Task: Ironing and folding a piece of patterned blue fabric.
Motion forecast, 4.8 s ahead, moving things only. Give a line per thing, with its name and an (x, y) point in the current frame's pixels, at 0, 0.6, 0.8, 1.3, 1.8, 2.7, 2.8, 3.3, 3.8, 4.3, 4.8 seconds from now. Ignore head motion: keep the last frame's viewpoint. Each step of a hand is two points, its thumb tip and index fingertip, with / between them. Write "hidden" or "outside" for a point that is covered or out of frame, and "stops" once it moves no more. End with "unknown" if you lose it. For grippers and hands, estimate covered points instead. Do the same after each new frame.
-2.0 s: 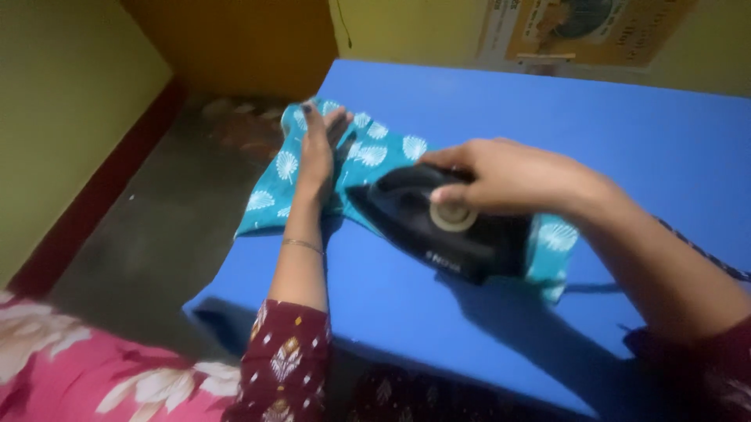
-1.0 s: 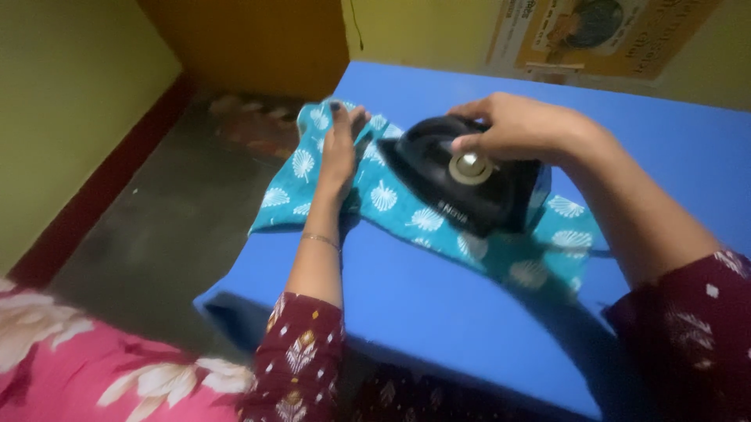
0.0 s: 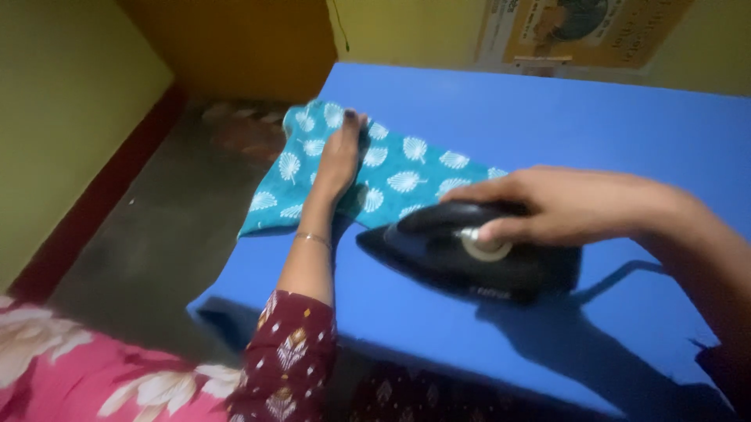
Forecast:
black clothes iron: (479, 250) (571, 249) (579, 216) (540, 183) (489, 197) (451, 157) (448, 162) (431, 188) (434, 207) (481, 259) (545, 261)
left hand: (348, 114)/(364, 125) (355, 121)/(365, 125) (355, 120)/(365, 122) (341, 117)/(359, 122) (334, 116)/(354, 122) (323, 116)/(352, 120) (317, 114)/(349, 118) (310, 113)/(343, 115) (310, 110)/(344, 115) (366, 132)/(362, 124) (373, 139)/(366, 128)
right hand: (472, 238)/(448, 193) (570, 241)/(540, 193) (585, 200)/(564, 156) (536, 162)/(529, 116) (479, 182)/(462, 139) (439, 133)/(432, 95) (434, 142)/(427, 103) (417, 172)/(402, 132) (425, 191)/(404, 146) (479, 247)/(448, 201) (539, 252)/(512, 204)

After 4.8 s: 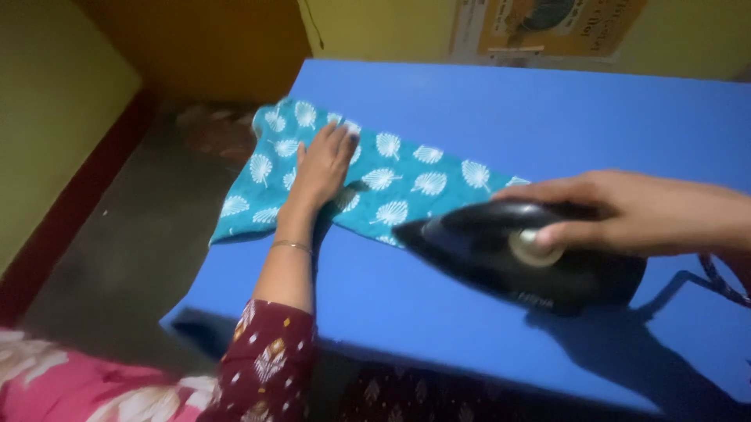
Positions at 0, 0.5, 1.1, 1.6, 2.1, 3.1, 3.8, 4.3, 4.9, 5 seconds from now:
black clothes iron: (528, 254) (517, 190) (473, 198) (434, 168) (420, 150) (403, 195) (471, 237) (565, 219) (519, 146) (519, 137)
left hand: (352, 139)/(345, 129) (347, 139)/(343, 131) (341, 136)/(340, 133) (309, 125)/(321, 118) (305, 123)/(325, 121) (291, 118)/(315, 118) (345, 137)/(339, 128) (348, 142)/(341, 130) (367, 157)/(353, 137) (368, 158)/(352, 135)
right hand: (521, 246)/(493, 199) (503, 174)/(495, 129) (458, 173)/(448, 136) (418, 142)/(413, 111) (406, 121)/(403, 92) (389, 174)/(372, 141) (475, 226)/(437, 190) (562, 207)/(543, 167) (510, 119)/(520, 96) (512, 109)/(539, 94)

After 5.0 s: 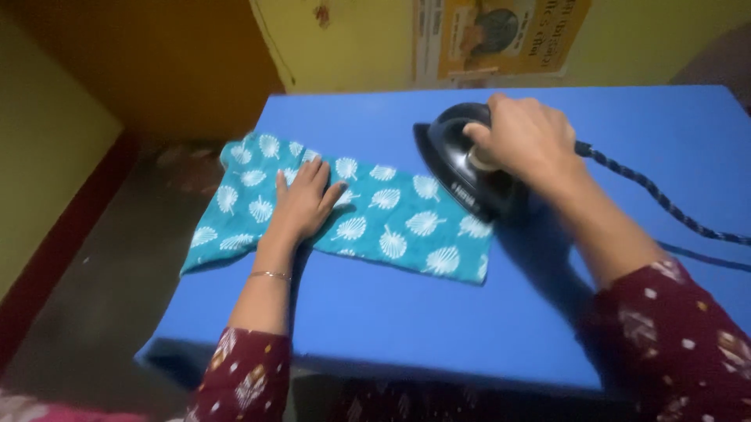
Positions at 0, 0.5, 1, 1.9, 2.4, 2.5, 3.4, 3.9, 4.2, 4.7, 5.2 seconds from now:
black clothes iron: (479, 159) (492, 86) (561, 111) (536, 173) stops
blue leaf-patterned fabric: (345, 211) (345, 211) (345, 211) (345, 211) (356, 221) (352, 218) (85, 66) (326, 291) (329, 308) (339, 305) (334, 301)
left hand: (342, 186)/(326, 165) (343, 190)/(324, 162) (351, 194)/(335, 165) (323, 172)/(328, 144) (283, 171)/(283, 161) (266, 167)/(271, 156) outside (207, 372)/(211, 352) (211, 394)/(217, 370) (252, 304)/(252, 284) (277, 280)/(279, 251)
right hand: (470, 134)/(494, 118) (521, 94)/(551, 80) (547, 174)/(573, 162) (493, 240)/(500, 209) (467, 217)/(488, 198) (466, 212)/(478, 205) outside (540, 297)/(524, 280) (513, 309)/(499, 299) (482, 253)/(489, 237) (461, 262)/(462, 231)

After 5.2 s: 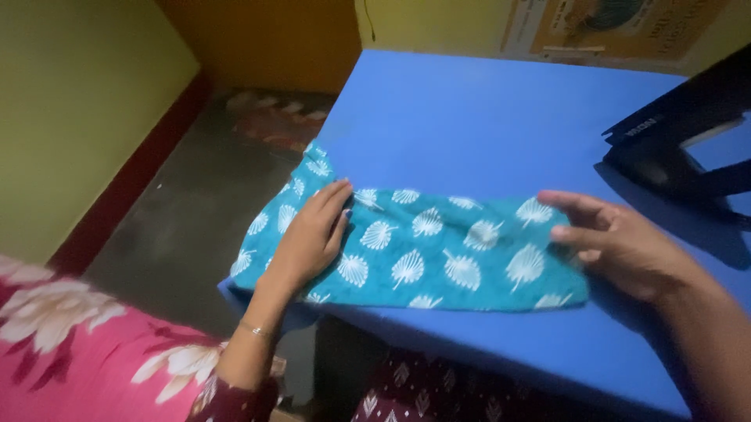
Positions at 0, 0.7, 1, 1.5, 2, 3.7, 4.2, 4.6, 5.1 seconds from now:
black clothes iron: (686, 131) (686, 131) (686, 131) (686, 131) (686, 131) (686, 131) (555, 191) (466, 232) (370, 276)
blue leaf-patterned fabric: (405, 246) (380, 246) stops
left hand: (346, 217)/(351, 188) (353, 223)/(350, 191) (358, 226)/(356, 191) (367, 228)/(365, 194) (463, 256)/(455, 203) (552, 269)/(532, 197) (380, 276)/(376, 241) (274, 324)/(280, 297) (269, 329)/(270, 315)
right hand: (546, 231)/(548, 199) (492, 242)/(511, 187) (418, 254)/(431, 196) (557, 194)/(563, 184) (556, 198)/(553, 203) (705, 223)/outside unknown

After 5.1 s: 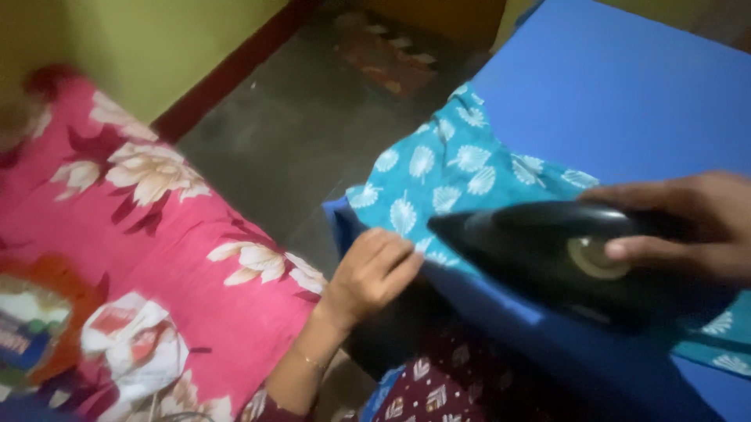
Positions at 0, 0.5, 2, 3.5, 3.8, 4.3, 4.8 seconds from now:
black clothes iron: (581, 260) (555, 265) (722, 280) (750, 264) (749, 265) outside outside
left hand: (406, 264)/(417, 252) (407, 263)/(414, 255) (490, 189)/(504, 178) (492, 196)/(517, 152) (493, 193)/(520, 148) (487, 197)/(526, 152) (490, 187)/(501, 134)
right hand: (594, 249)/(578, 203) (578, 261)/(558, 220) (692, 235)/(694, 212) (689, 213)/(702, 182) (691, 215)/(706, 178) (690, 218)/(704, 186) (700, 249)/(708, 217)

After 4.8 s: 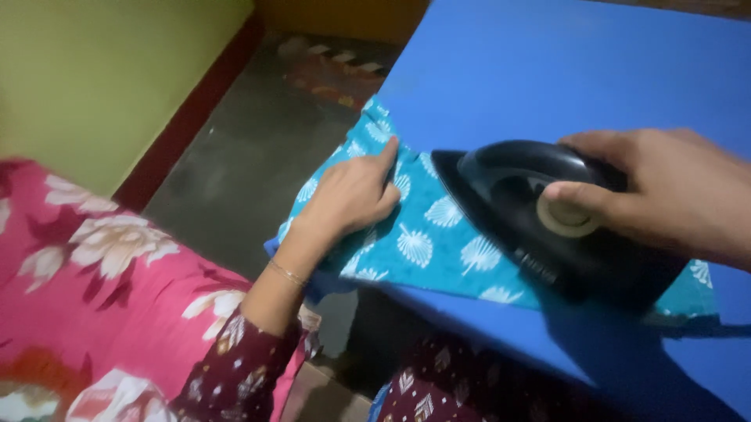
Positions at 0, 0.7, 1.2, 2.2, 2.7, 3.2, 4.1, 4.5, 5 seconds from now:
black clothes iron: (563, 223) (576, 222) (618, 222) (691, 252) (742, 254) (579, 261) (518, 223) (525, 206) (530, 213)
left hand: (389, 184)/(389, 135) (384, 182)/(421, 149) (397, 184)/(421, 148) (441, 195)/(438, 153) (435, 189)/(432, 149) (292, 169)/(335, 142) (382, 188)/(378, 134) (431, 235)/(382, 152) (435, 237)/(384, 159)
right hand: (548, 196)/(560, 167) (563, 198)/(572, 174) (601, 196)/(626, 162) (696, 224)/(709, 207) outside (598, 238)/(581, 187) (499, 198)/(517, 166) (510, 174)/(531, 136) (518, 177)/(533, 143)

